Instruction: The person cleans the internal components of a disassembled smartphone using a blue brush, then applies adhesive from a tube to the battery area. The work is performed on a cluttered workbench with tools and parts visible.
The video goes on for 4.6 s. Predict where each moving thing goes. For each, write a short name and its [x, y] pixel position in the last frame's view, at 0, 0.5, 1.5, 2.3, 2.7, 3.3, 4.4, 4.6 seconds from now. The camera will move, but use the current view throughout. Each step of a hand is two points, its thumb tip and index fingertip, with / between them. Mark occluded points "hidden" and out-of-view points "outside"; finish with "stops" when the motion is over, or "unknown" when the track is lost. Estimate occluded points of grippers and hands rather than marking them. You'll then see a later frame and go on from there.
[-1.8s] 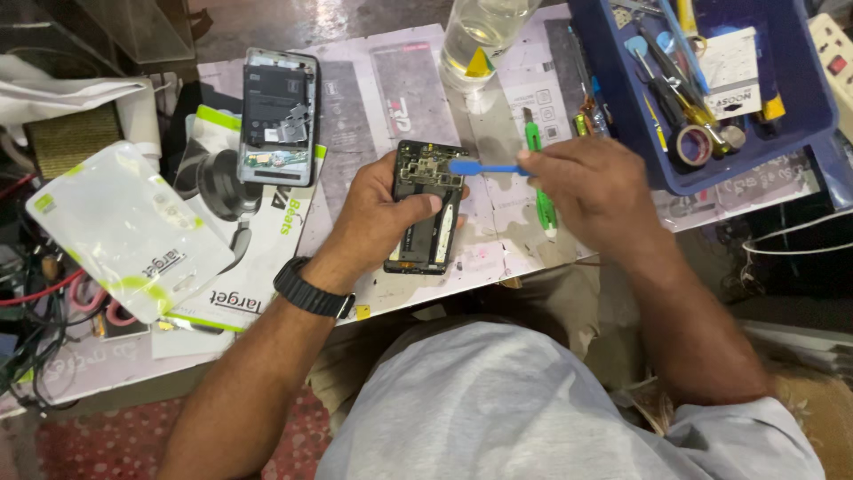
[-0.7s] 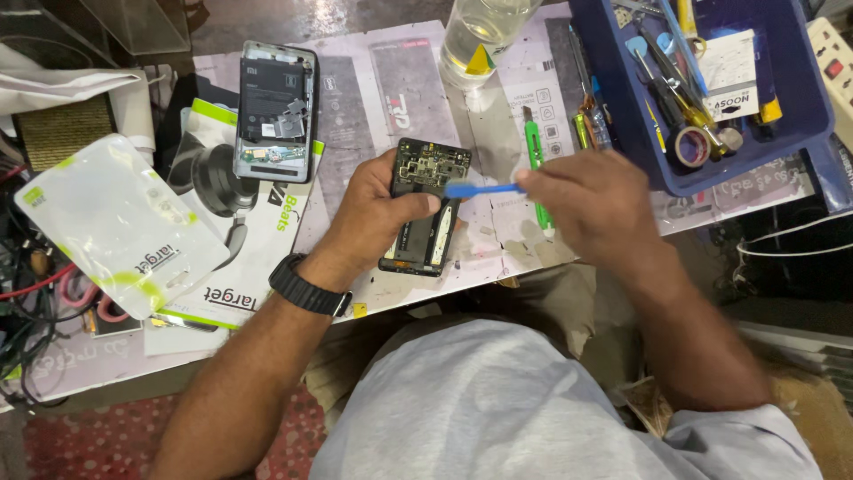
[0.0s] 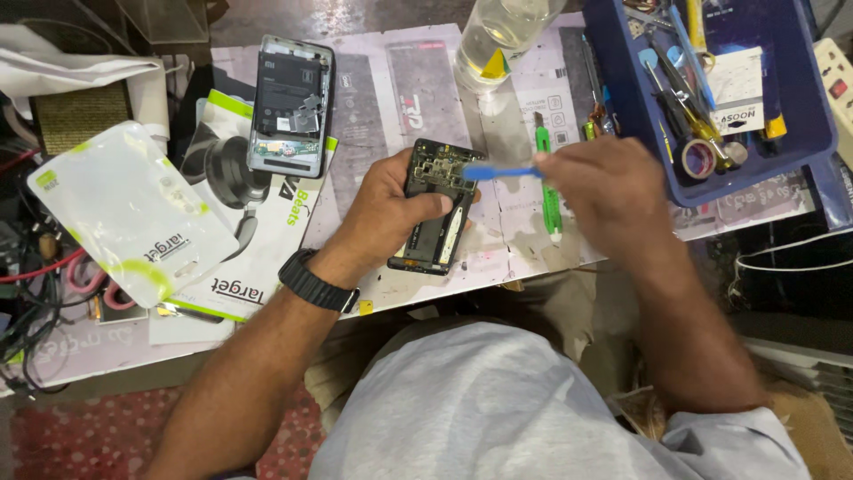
blue toothbrush: [528, 171] [519, 177] [492, 170] [489, 150] [482, 165] [478, 185] [486, 185] [485, 188]
right hand: [550, 167]/[540, 163] [547, 179]/[534, 167] [523, 168]/[499, 161] [523, 155]/[497, 140] [519, 168]/[489, 150] [509, 187]/[486, 174] [515, 193]/[502, 171] [511, 193]/[494, 176]

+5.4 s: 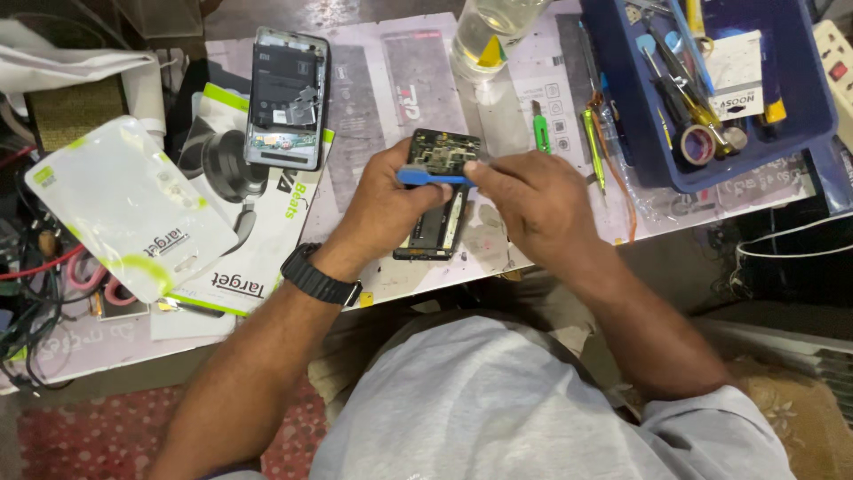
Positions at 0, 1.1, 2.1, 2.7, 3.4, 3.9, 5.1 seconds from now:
blue toothbrush: [464, 180] [512, 154] [516, 169] [509, 151] [490, 154] [477, 175] [507, 155]
right hand: [491, 189]/[478, 170] [529, 165]/[522, 141] [536, 160]/[520, 153] [524, 164]/[512, 141] [515, 164]/[493, 140] [505, 186]/[482, 163] [525, 171]/[509, 143]

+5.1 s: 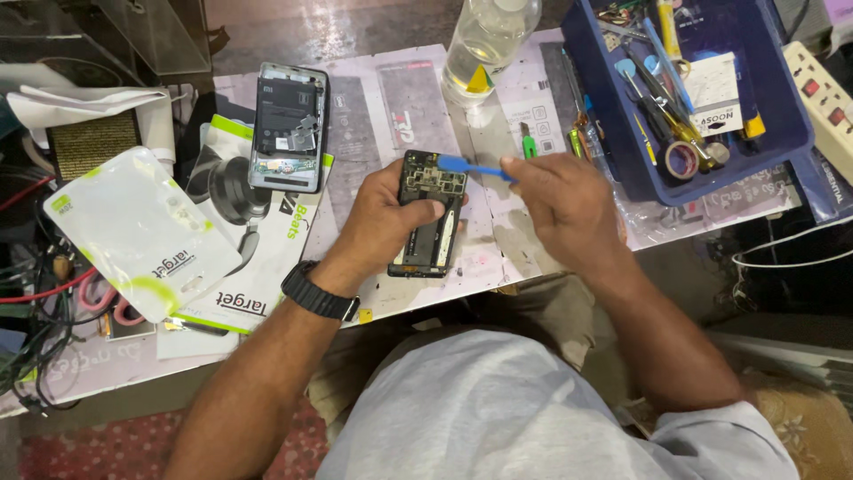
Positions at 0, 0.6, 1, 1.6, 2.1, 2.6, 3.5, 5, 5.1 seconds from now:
blue toothbrush: [503, 172] [513, 186] [555, 123] [549, 133] stops
small metal shield plate with cutouts: [304, 133] [304, 133] [304, 133] [304, 133] [320, 126] [332, 126] [478, 160] [445, 166] [446, 168]
left hand: [438, 208]/[448, 177] [426, 202]/[434, 167] [426, 188]/[425, 160] [433, 192]/[410, 162] [429, 190]/[410, 180] [428, 194]/[408, 181] [465, 213]/[412, 168] [434, 197]/[446, 173] [433, 197]/[447, 174]
right hand: [520, 186]/[503, 161] [534, 202]/[520, 177] [558, 147]/[563, 121] [375, 130]/[362, 113] [335, 125]/[315, 107] [339, 128]/[328, 118] [480, 174]/[475, 153] [463, 182]/[460, 161] [463, 183]/[460, 164]

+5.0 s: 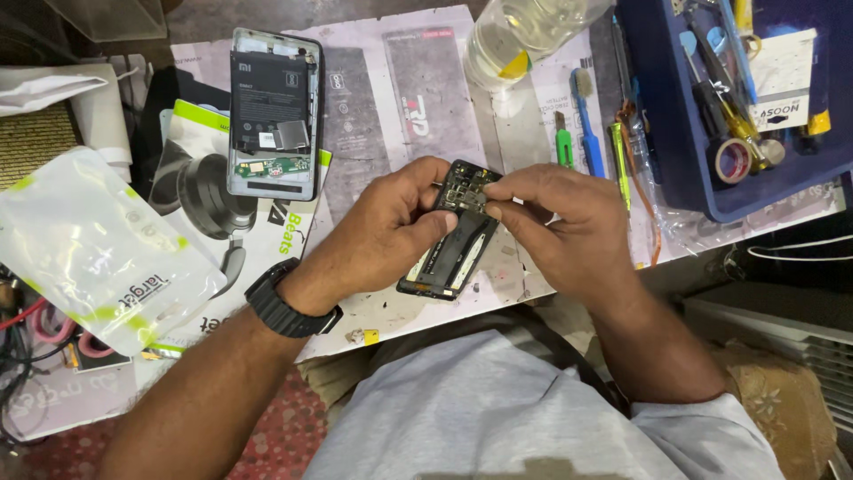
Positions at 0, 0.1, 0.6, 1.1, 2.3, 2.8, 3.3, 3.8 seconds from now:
opened black smartphone with exposed circuit board: [452, 229] [453, 230] [459, 231] [459, 231] [459, 233] [474, 229] stops
left hand: [453, 221]/[470, 192] [452, 222]/[471, 194] [454, 224]/[473, 192] [455, 224]/[470, 194] [461, 208]/[457, 197] [459, 203]/[461, 199] [465, 211]/[462, 202] [466, 207]/[461, 206]
right hand: [492, 212]/[492, 189] [493, 213]/[492, 193] [491, 214]/[489, 193] [493, 211]/[489, 189] [483, 204]/[497, 185] [487, 208]/[515, 135] [490, 207]/[497, 164] [488, 203]/[490, 170]

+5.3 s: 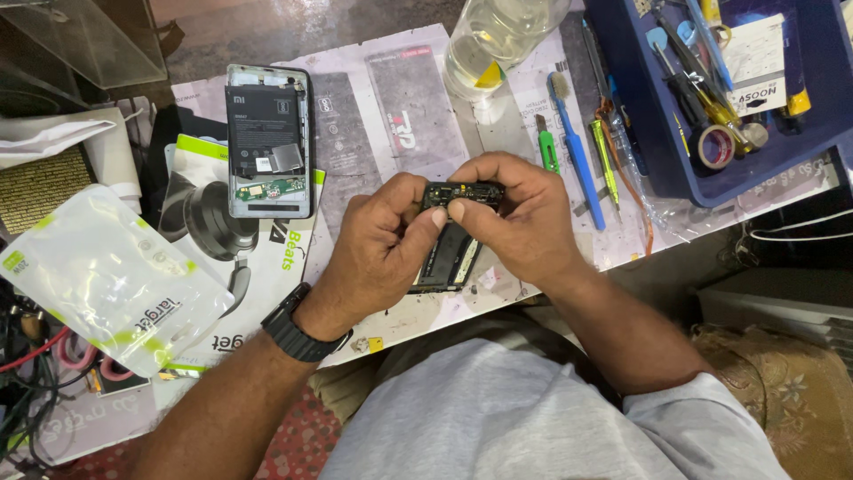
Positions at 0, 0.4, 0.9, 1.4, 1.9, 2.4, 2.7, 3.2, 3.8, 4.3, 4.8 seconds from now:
left hand: [441, 212]/[433, 215] [437, 210]/[437, 208] [429, 207]/[433, 203] [436, 211]/[431, 208] [433, 206]/[431, 203] [433, 204]/[429, 209] [432, 205]/[434, 194] [423, 204]/[440, 204] [426, 214]/[449, 195] [434, 212]/[442, 204] [432, 205]/[432, 203]
right hand: [455, 208]/[453, 189] [455, 206]/[452, 188] [462, 207]/[454, 175] [458, 210]/[448, 176] [453, 208]/[444, 173] [453, 206]/[445, 184] [452, 208]/[443, 167] [471, 215]/[461, 172] [472, 209]/[461, 169] [467, 211]/[456, 173] [466, 203]/[448, 181]

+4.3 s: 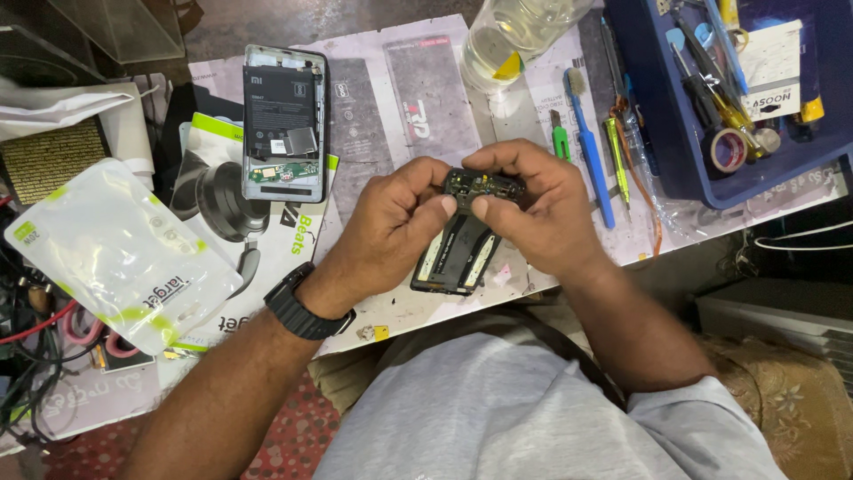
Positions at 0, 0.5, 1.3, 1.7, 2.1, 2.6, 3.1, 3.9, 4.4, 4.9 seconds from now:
small metal shield plate with cutouts: [465, 201] [464, 200] [459, 195] [458, 193] [463, 190] [461, 187] [455, 188] hidden hidden [466, 184]
small rectangular silver shield plate: [301, 140] [301, 140] [301, 140] [301, 140] [301, 140] [301, 140] [301, 140] [301, 140] [305, 133] [511, 166]
left hand: [448, 203]/[457, 197] [447, 197]/[447, 195] [448, 194]/[447, 191] [451, 195]/[448, 194] [453, 196]/[451, 194] [447, 192]/[449, 184] [443, 197]/[447, 189] [463, 192]/[461, 183] [468, 194]/[460, 190] [461, 197]/[459, 176]
right hand: [481, 204]/[472, 166] [481, 196]/[464, 173] [464, 203]/[458, 168] [465, 202]/[456, 167] [471, 189]/[466, 170] [469, 195]/[456, 150] [464, 183]/[453, 155] [340, 162]/[321, 139] [305, 151]/[297, 133] [502, 187]/[516, 164]

